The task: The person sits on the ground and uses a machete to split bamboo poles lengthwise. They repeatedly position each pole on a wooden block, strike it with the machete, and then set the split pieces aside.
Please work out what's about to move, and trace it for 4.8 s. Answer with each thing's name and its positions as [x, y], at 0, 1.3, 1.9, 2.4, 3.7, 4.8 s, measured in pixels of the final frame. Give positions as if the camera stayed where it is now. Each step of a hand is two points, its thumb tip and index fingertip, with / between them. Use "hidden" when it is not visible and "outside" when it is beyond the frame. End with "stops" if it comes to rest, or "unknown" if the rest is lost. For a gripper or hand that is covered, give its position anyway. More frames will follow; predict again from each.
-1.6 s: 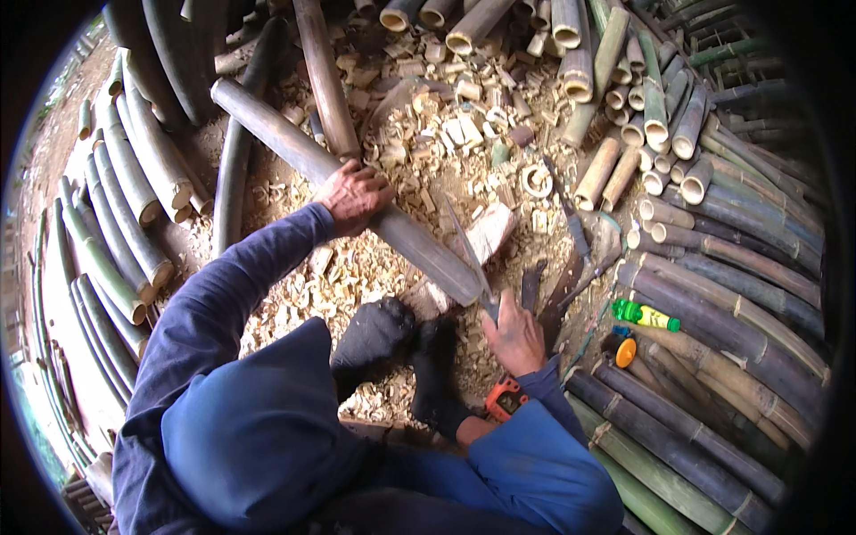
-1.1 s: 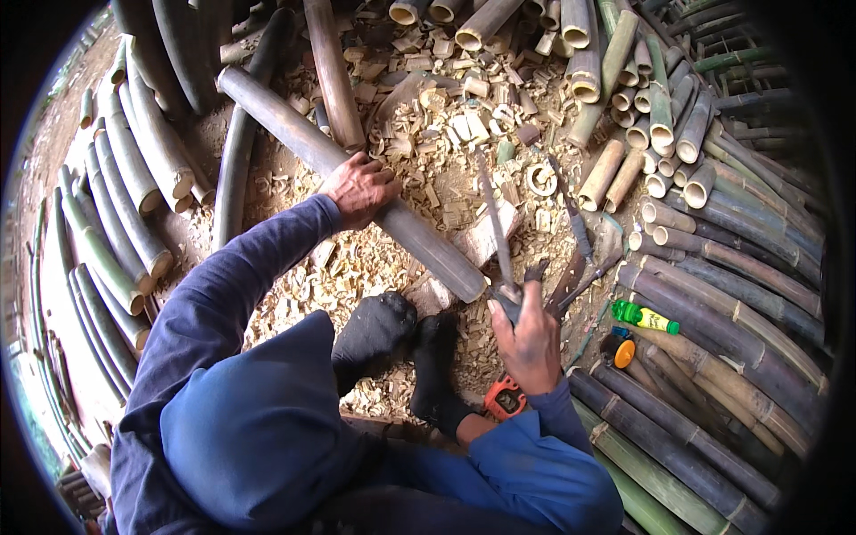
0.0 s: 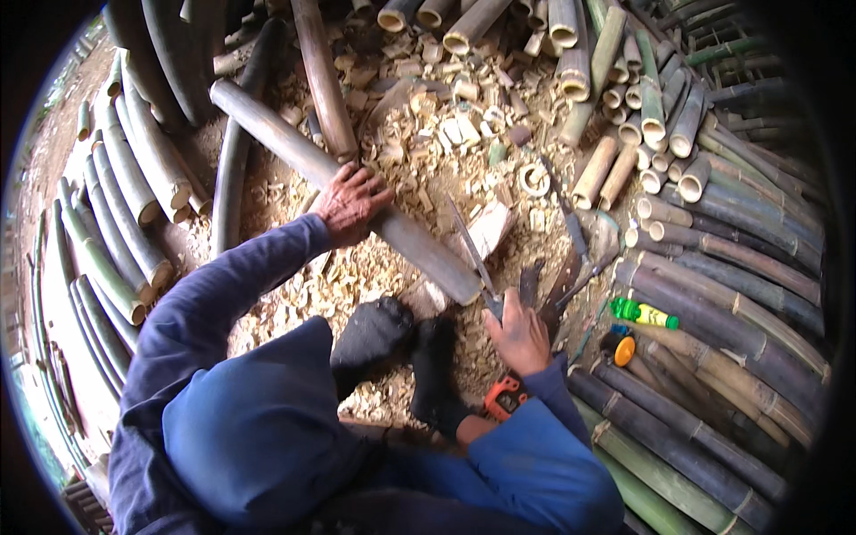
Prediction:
machete: [479, 265] [497, 255] [489, 287] [480, 279] [484, 269] [489, 290]
right hand: [489, 311]/[508, 301] [499, 320]/[517, 308] [489, 323]/[508, 319] [490, 329]/[509, 321] [493, 324]/[513, 312] [495, 324]/[516, 315]

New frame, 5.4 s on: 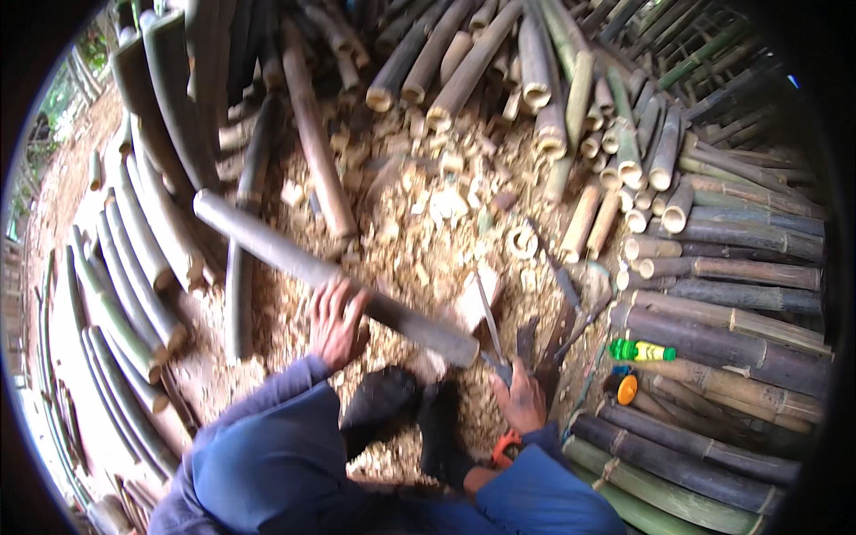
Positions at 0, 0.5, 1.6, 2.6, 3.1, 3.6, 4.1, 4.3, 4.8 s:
machete: [492, 332] [522, 326] [424, 316] [486, 246] [492, 258] [471, 273] [443, 305] [468, 289] [496, 276]
dark gray bamboo pole: [330, 281] [348, 273] [455, 276] [457, 274] [459, 276] [460, 279] [465, 287] stops
left hand: [364, 327]/[363, 289] [392, 299]/[385, 290] [437, 380]/[420, 353] [437, 380]/[435, 358] [433, 376]/[429, 355] [429, 376]/[437, 365] [437, 390]/[432, 359] [441, 391]/[438, 359] [425, 380]/[429, 360]
right hand: [495, 376]/[511, 368] [504, 370]/[516, 368] [461, 332]/[481, 323] [488, 284]/[504, 285] [500, 281]/[516, 284] [490, 294]/[507, 293] [480, 322]/[497, 314] [486, 313]/[504, 307] [504, 294]/[520, 296]

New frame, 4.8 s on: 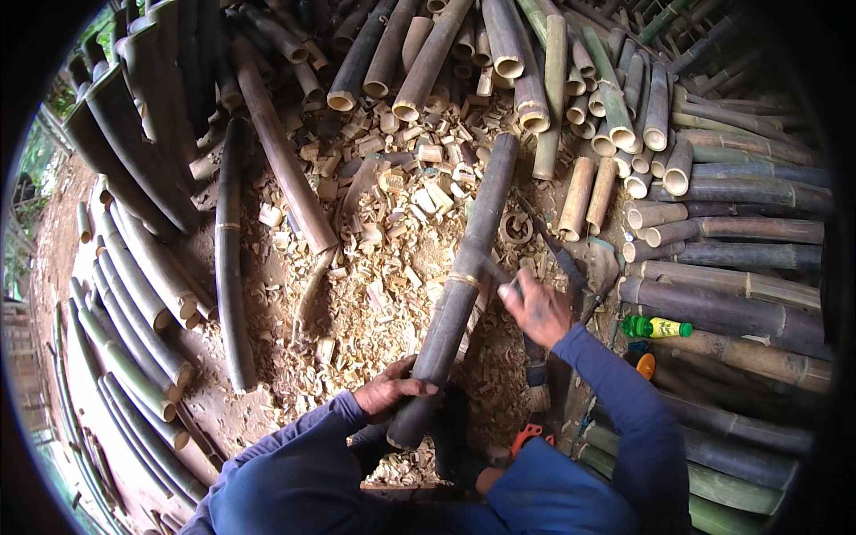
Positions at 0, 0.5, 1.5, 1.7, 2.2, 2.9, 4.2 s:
machete: [492, 269] [501, 256] [446, 320] [466, 306] [504, 273] [468, 286] [506, 327]
dark gray bamboo pole: [461, 285] [471, 289] [471, 295] [469, 291] [475, 291] [479, 292] [430, 141]
left hand: [429, 389]/[433, 365] [448, 399]/[426, 360] [442, 394]/[436, 366] [447, 393]/[430, 358] [445, 387]/[445, 367] [458, 396]/[439, 363] [429, 237]/[405, 214]
right hand: [503, 288]/[521, 287] [515, 287]/[532, 284] [499, 322]/[517, 311] [496, 325]/[513, 316] [512, 307]/[530, 301] [498, 314]/[521, 305] [495, 365]/[506, 365]

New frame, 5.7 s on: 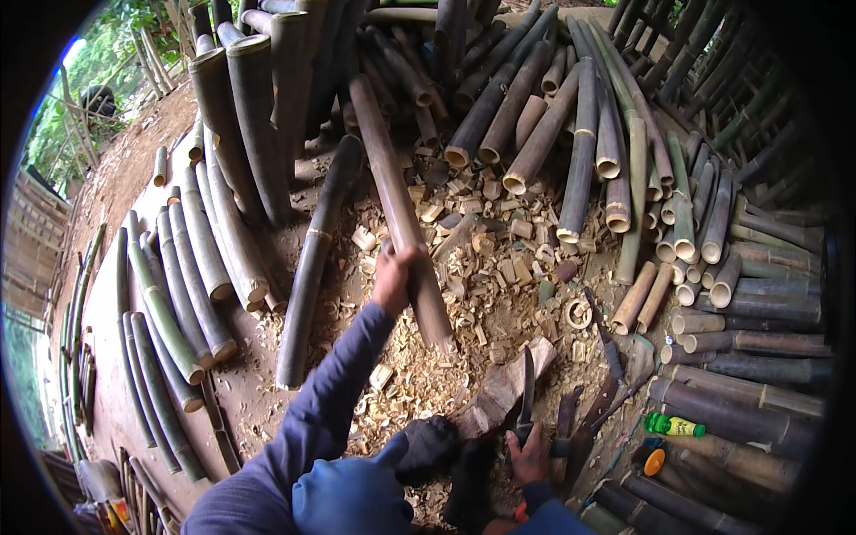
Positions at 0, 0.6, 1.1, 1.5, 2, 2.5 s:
machete: [527, 395] [573, 398] [583, 398] [565, 403] [556, 400] [529, 389]
reddish-brown bamboo pole: [399, 214] [410, 313] [434, 298] [435, 301] [412, 305] [414, 313]
left hand: [419, 248]/[413, 239] [461, 361]/[450, 347] [457, 379]/[492, 343] [452, 330]/[476, 321] [437, 335]/[448, 323] [431, 343]/[446, 330]
right hand: [511, 433]/[529, 429] [543, 428]/[550, 421] [555, 432]/[567, 421] [544, 439]/[554, 430] [536, 440]/[548, 430] [523, 441]/[540, 426]

